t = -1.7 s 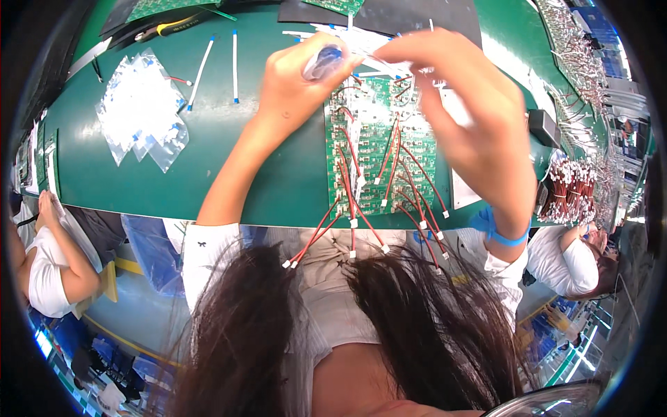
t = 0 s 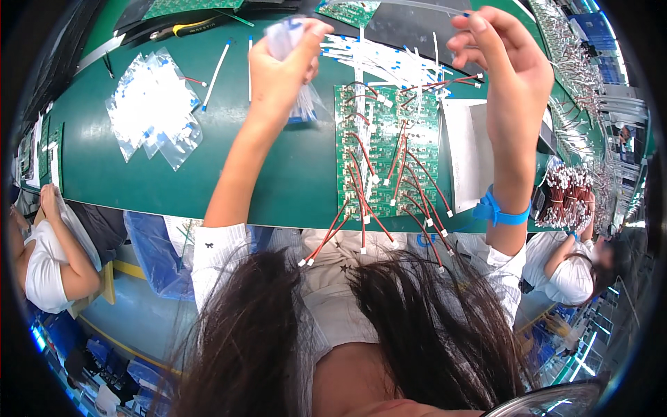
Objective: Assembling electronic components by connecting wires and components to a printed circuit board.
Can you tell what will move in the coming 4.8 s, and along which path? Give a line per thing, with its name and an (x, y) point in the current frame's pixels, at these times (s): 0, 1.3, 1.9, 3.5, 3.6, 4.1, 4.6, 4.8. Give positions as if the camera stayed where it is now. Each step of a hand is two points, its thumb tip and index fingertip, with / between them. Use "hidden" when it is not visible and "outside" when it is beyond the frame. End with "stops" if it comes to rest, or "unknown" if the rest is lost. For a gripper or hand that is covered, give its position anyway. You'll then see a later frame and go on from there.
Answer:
clear plastic bag of ribbon cables: (296, 75) (300, 86) (302, 98) stops
white ribbon cable with blue tips: (427, 7) (446, 136) (443, 128) (442, 165) (438, 162) (442, 151) (433, 176) (418, 186)
left hand: (330, 33)/(331, 32) (321, 39)/(328, 36) (317, 48)/(326, 48) stops
right hand: (464, 30)/(464, 18) (434, 143)/(434, 137) (418, 148)/(420, 145) (418, 154)/(419, 144) stops

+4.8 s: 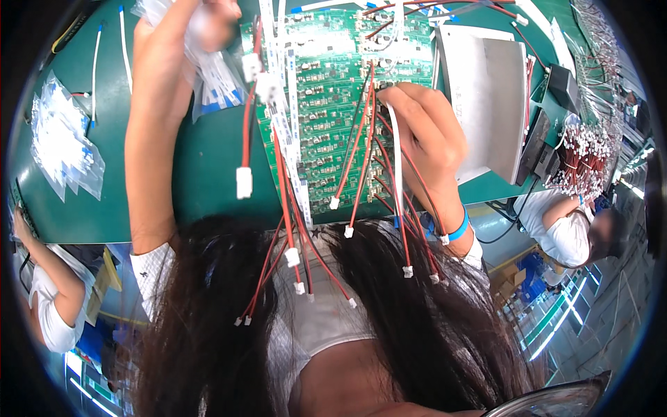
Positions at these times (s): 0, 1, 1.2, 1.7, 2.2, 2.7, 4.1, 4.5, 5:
clear plastic bag of ribbon cables: (206, 60) (206, 60) (205, 61) (206, 61) (213, 60) (212, 55) (213, 62) (214, 61) (117, 134)
white ribbon cable with blue tips: (397, 156) (423, 55) (426, 58) (419, 55) (405, 42) (392, 41) (392, 44) (419, 88) (537, 42)
right hand: (394, 106)/(391, 93) (390, 99)/(428, 98) (389, 100)/(426, 95) (389, 100)/(427, 87) (387, 97)/(421, 78) (401, 88)/(411, 56) (395, 94)/(395, 87) (398, 92)/(398, 82) (480, 137)/(483, 130)

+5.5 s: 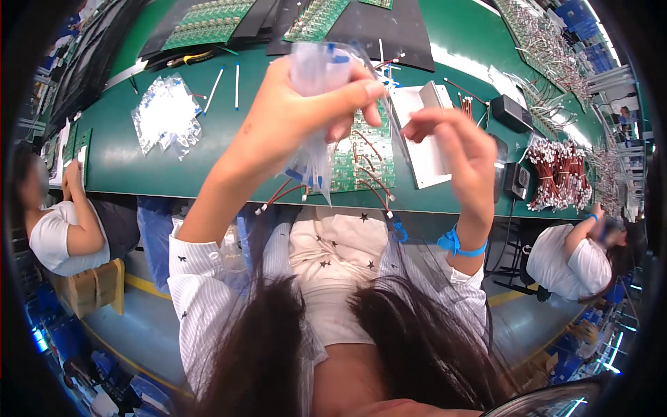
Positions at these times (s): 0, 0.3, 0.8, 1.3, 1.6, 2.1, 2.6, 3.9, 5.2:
clear plastic bag of ribbon cables: (316, 115) (357, 143) (389, 163) (308, 136) (298, 144) (307, 143) (371, 149) (380, 144) (275, 106)
white ribbon cable with blue tips: (384, 96) (419, 159) (406, 96) (433, 170) (438, 174) (445, 184) (427, 142) (436, 139) (388, 108)
left hand: (381, 89)/(374, 97) (430, 153)/(404, 156) (392, 136)/(404, 117) (385, 173)/(419, 190) (403, 199)/(418, 195) (404, 181)/(431, 195) (428, 166)/(410, 161) (433, 149)/(422, 150) (282, 70)/(294, 70)
right hand: (427, 133)/(419, 120) (471, 125)/(470, 110) (463, 156)/(433, 161) (429, 212)/(409, 224) (434, 236)/(408, 236) (434, 250)/(422, 245) (409, 191)/(403, 188) (408, 177)/(399, 171) (372, 132)/(373, 130)

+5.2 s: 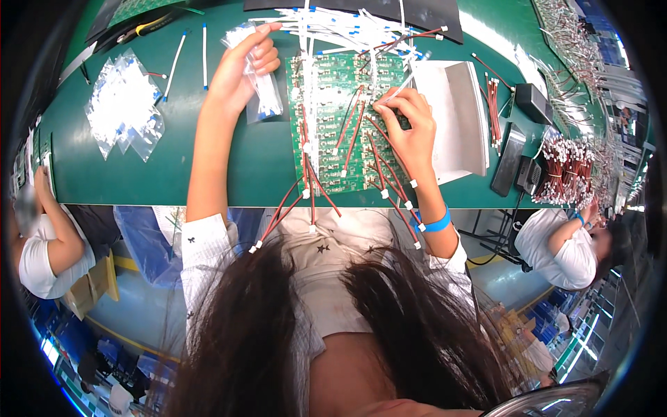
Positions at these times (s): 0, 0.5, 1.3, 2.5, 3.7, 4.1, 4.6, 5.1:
clear plastic bag of ribbon cables: (257, 75) (258, 75) (258, 77) (257, 75) (257, 76) (261, 76) (259, 138) (209, 94)
white ribbon cable with blue tips: (404, 81) (409, 128) (397, 73) (399, 72) (398, 73) (379, 73) (373, 70) (368, 54)
left hand: (266, 29)/(282, 27) (267, 29)/(283, 27) (260, 32)/(278, 26) (267, 28)/(282, 27) (268, 30)/(284, 29) (272, 28)/(288, 30) (268, 88)/(277, 77) (241, 32)/(251, 35)
right hand: (383, 109)/(384, 107) (382, 110)/(383, 105) (379, 111)/(383, 107) (380, 111)/(385, 108) (381, 110)/(379, 106) (380, 112)/(379, 104) (400, 123)/(397, 104) (368, 90)/(369, 81)

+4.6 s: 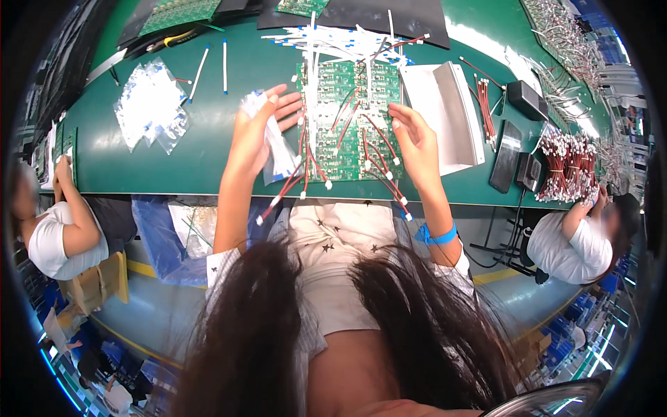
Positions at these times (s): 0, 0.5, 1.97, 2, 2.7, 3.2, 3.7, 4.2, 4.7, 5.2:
clear plastic bag of ribbon cables: (271, 138) (229, 94) (338, 62) (340, 66) (335, 93) (329, 94) (324, 90) (322, 88) (325, 90) (330, 90)
white ribbon cable with blue tips: (369, 78) (364, 64) (356, 77) (355, 79) hidden hidden hidden hidden hidden hidden
left hand: (278, 94)/(287, 87) (255, 45)/(263, 48) (379, 75)/(367, 65) (381, 77)/(371, 66) (349, 92)/(357, 82) (345, 94)/(349, 85) (343, 96)/(342, 82) (345, 94)/(341, 79) (342, 96)/(340, 76) (344, 96)/(339, 83)
right hand: (396, 124)/(392, 107) (366, 96)/(367, 89) (362, 97)/(361, 93) (361, 97)/(360, 93) (358, 99)/(365, 95) (370, 99)/(370, 94) stops

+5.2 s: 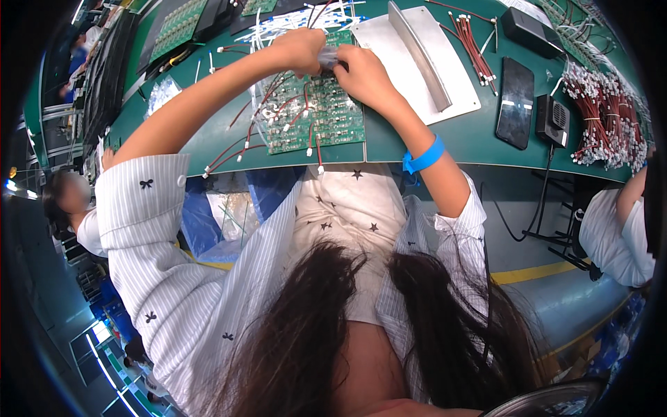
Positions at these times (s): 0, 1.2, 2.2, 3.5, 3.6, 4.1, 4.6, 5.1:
clear plastic bag of ribbon cables: (300, 69) (298, 69) (297, 70) (298, 70) (298, 70) (224, 54) (195, 128) (235, 146)
white ribbon cable with blue tips: hidden hidden hidden hidden hidden (317, 48) (329, 41) (345, 34)
left hand: (316, 71)/(309, 60) (318, 72)/(308, 62) (317, 73)/(310, 63) (320, 70)/(310, 56) (320, 71)/(309, 59) (272, 46)/(286, 31) (199, 94)/(211, 83) (234, 114)/(245, 107)

